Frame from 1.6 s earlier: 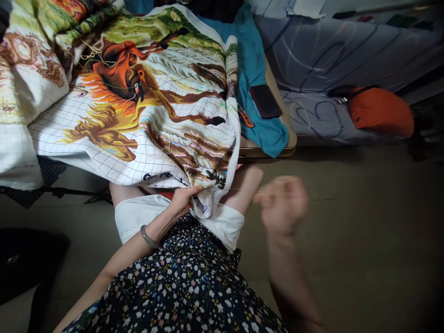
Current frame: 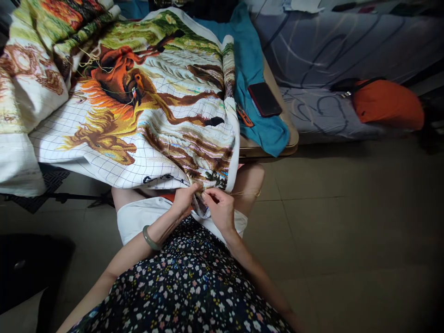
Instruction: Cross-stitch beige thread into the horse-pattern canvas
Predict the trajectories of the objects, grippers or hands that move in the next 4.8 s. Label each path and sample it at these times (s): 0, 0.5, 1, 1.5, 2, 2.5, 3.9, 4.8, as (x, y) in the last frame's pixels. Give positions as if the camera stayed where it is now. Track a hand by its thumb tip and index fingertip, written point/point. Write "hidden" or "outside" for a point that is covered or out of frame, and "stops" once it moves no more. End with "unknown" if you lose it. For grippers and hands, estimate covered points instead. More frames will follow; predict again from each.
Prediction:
needle with beige thread: (203, 191) (204, 192) (204, 192) (204, 191) (256, 167) hidden (203, 193) (202, 191)
right hand: (205, 194)/(203, 195) (205, 193)/(203, 194) (207, 193)/(203, 193) (207, 191)/(206, 191) (237, 172)/(231, 173) unknown

